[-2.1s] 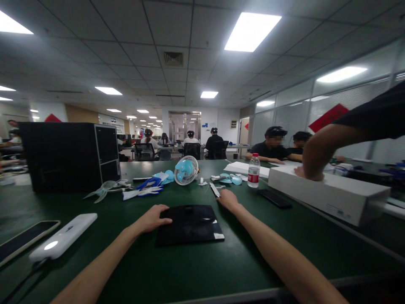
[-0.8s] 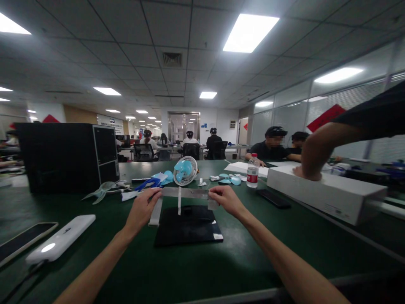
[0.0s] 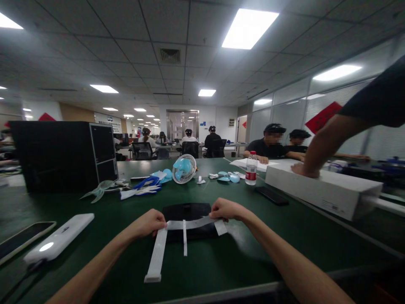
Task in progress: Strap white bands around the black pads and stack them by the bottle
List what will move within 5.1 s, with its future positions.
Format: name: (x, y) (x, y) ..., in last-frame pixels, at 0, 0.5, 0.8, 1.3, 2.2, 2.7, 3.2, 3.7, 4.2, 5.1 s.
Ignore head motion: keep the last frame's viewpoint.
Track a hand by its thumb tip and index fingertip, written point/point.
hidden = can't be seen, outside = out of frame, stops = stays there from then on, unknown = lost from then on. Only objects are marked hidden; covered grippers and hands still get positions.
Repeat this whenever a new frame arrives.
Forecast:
left hand: (169, 225)/(165, 230) (167, 224)/(165, 230) (167, 226)/(165, 230) (171, 228)/(183, 228) (169, 227)/(181, 229) (170, 229)/(183, 230) (171, 231)/(181, 231) (168, 228)/(172, 236) (167, 226)/(173, 234) (146, 206)/(150, 208)
right hand: (211, 216)/(215, 221) (211, 219)/(213, 222) (212, 220)/(212, 222) (211, 219)/(211, 218) (195, 246)/(180, 243) (192, 237)/(178, 230) (210, 236)/(201, 227) (216, 233)/(209, 227) (210, 220)/(204, 211) (190, 208)/(187, 205)

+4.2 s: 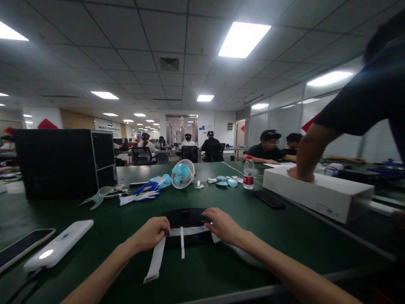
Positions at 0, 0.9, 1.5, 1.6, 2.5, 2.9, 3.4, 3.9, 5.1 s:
black plastic pad: (185, 227) (186, 227) (246, 207) stops
white band with ribbon tails: (187, 231) (186, 230) (237, 203) (238, 203) (239, 205) (239, 203) (223, 185) (225, 184) (214, 202)
left hand: (165, 231)/(171, 238) (145, 212)/(149, 213) (144, 213)/(146, 212) (144, 213)/(145, 213) (143, 215)/(145, 214) (143, 215)/(146, 215) (144, 216)/(147, 216) (145, 216)/(147, 216) (146, 219)/(148, 218)
right hand: (206, 224)/(202, 215) (188, 213)/(185, 210) (250, 199)/(250, 200) (253, 200)/(253, 201) (246, 211)/(253, 216) (248, 208)/(249, 210) (237, 197)/(238, 201) (237, 192)/(237, 196) (250, 198)/(252, 195)

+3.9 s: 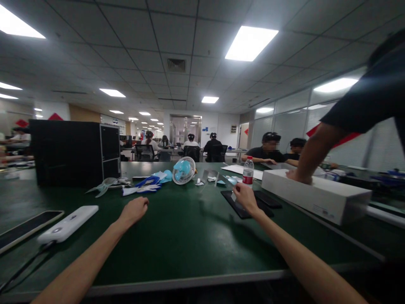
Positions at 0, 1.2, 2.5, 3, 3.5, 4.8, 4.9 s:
black plastic pad: (244, 205) (245, 204) (188, 220) (183, 222) (183, 219) stops
white band with ribbon tails: (223, 179) (212, 195) (212, 195) (212, 195) (211, 194) (187, 179) (183, 185)
left hand: (147, 204)/(148, 205) (148, 207)/(149, 207) (163, 208)/(163, 202) (167, 220)/(166, 206) (167, 218)/(165, 206) (153, 185)/(154, 180) (154, 185)/(158, 184)
right hand: (234, 187)/(235, 191) (247, 195)/(250, 193) (190, 207)/(189, 204) (192, 199)/(193, 196) (214, 200)/(216, 198) (207, 185)/(206, 190) (203, 189)/(202, 194)

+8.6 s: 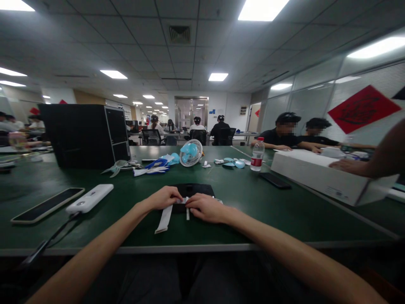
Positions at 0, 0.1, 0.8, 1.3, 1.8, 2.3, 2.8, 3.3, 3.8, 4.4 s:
black plastic pad: (192, 195) (192, 195) (192, 195) (192, 195) (192, 195) (192, 195) (192, 195) (191, 197) (218, 182) (256, 186)
white band with ribbon tails: (186, 201) (185, 201) (185, 203) (185, 202) (186, 201) (186, 201) (188, 200) (191, 201) (210, 178) (248, 183)
left hand: (180, 201)/(184, 202) (180, 200)/(184, 202) (177, 201)/(183, 203) (178, 201)/(183, 203) (179, 201)/(184, 203) (180, 201)/(184, 203) (178, 199)/(180, 204) (174, 190)/(177, 193) (146, 187)/(146, 185) (144, 189)/(143, 189)
right hand: (191, 211)/(184, 210) (190, 210)/(184, 208) (189, 208)/(184, 209) (188, 208)/(184, 209) (189, 206)/(184, 206) (192, 212)/(184, 208) (192, 201)/(187, 197) (189, 189)/(188, 185) (218, 171)/(219, 174) (260, 178)/(263, 179)

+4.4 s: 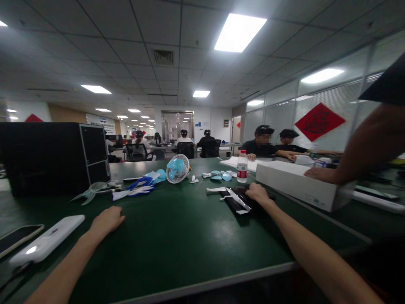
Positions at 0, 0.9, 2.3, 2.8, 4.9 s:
left hand: (123, 217)/(121, 216) (125, 210)/(118, 214) (128, 209)/(121, 209) stops
right hand: (246, 192)/(249, 192) (226, 186)/(225, 185) (213, 196)/(211, 193) (212, 199)/(209, 198) (229, 193)/(227, 193)

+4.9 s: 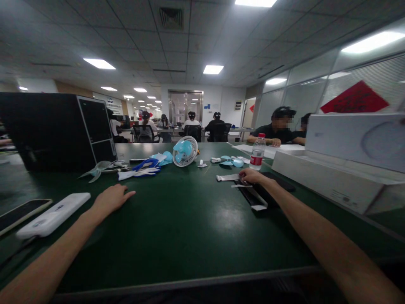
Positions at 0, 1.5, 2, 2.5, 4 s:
black plastic pad: (261, 193) (261, 193) (261, 191) (259, 194) (186, 206)
white band with ribbon tails: (249, 187) (232, 165) stops
left hand: (134, 192)/(128, 193) (139, 193)/(133, 191) (139, 194)/(134, 194) (140, 194)/(135, 194) (166, 201)/(165, 187)
right hand: (243, 181)/(240, 180) (242, 167)/(239, 166) (260, 182)/(262, 179) (265, 180)/(264, 176) (232, 173)/(232, 169)

